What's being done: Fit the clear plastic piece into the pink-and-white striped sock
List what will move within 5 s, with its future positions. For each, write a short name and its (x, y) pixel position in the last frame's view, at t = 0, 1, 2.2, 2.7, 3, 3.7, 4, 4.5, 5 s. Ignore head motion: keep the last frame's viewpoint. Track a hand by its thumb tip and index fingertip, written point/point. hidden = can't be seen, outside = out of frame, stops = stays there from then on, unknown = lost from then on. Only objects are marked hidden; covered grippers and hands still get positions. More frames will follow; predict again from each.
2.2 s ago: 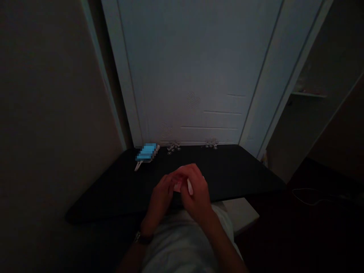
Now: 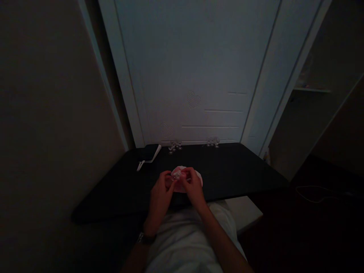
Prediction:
left hand: (176, 181)/(172, 173) (177, 182)/(175, 175) (176, 182)/(178, 176) stops

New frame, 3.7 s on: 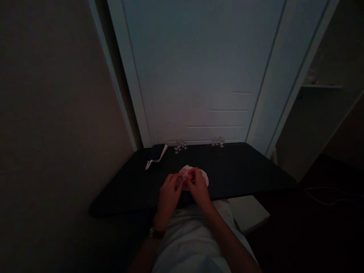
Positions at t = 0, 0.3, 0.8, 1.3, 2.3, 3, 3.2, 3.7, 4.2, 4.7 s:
right hand: (191, 178)/(189, 175) (191, 178)/(188, 175) (191, 178)/(188, 174) (190, 178)/(188, 175) (190, 178)/(190, 171) (188, 178)/(184, 175) (186, 179)/(181, 177) (187, 178)/(183, 178) (186, 178)/(181, 177) (187, 179)/(182, 174)

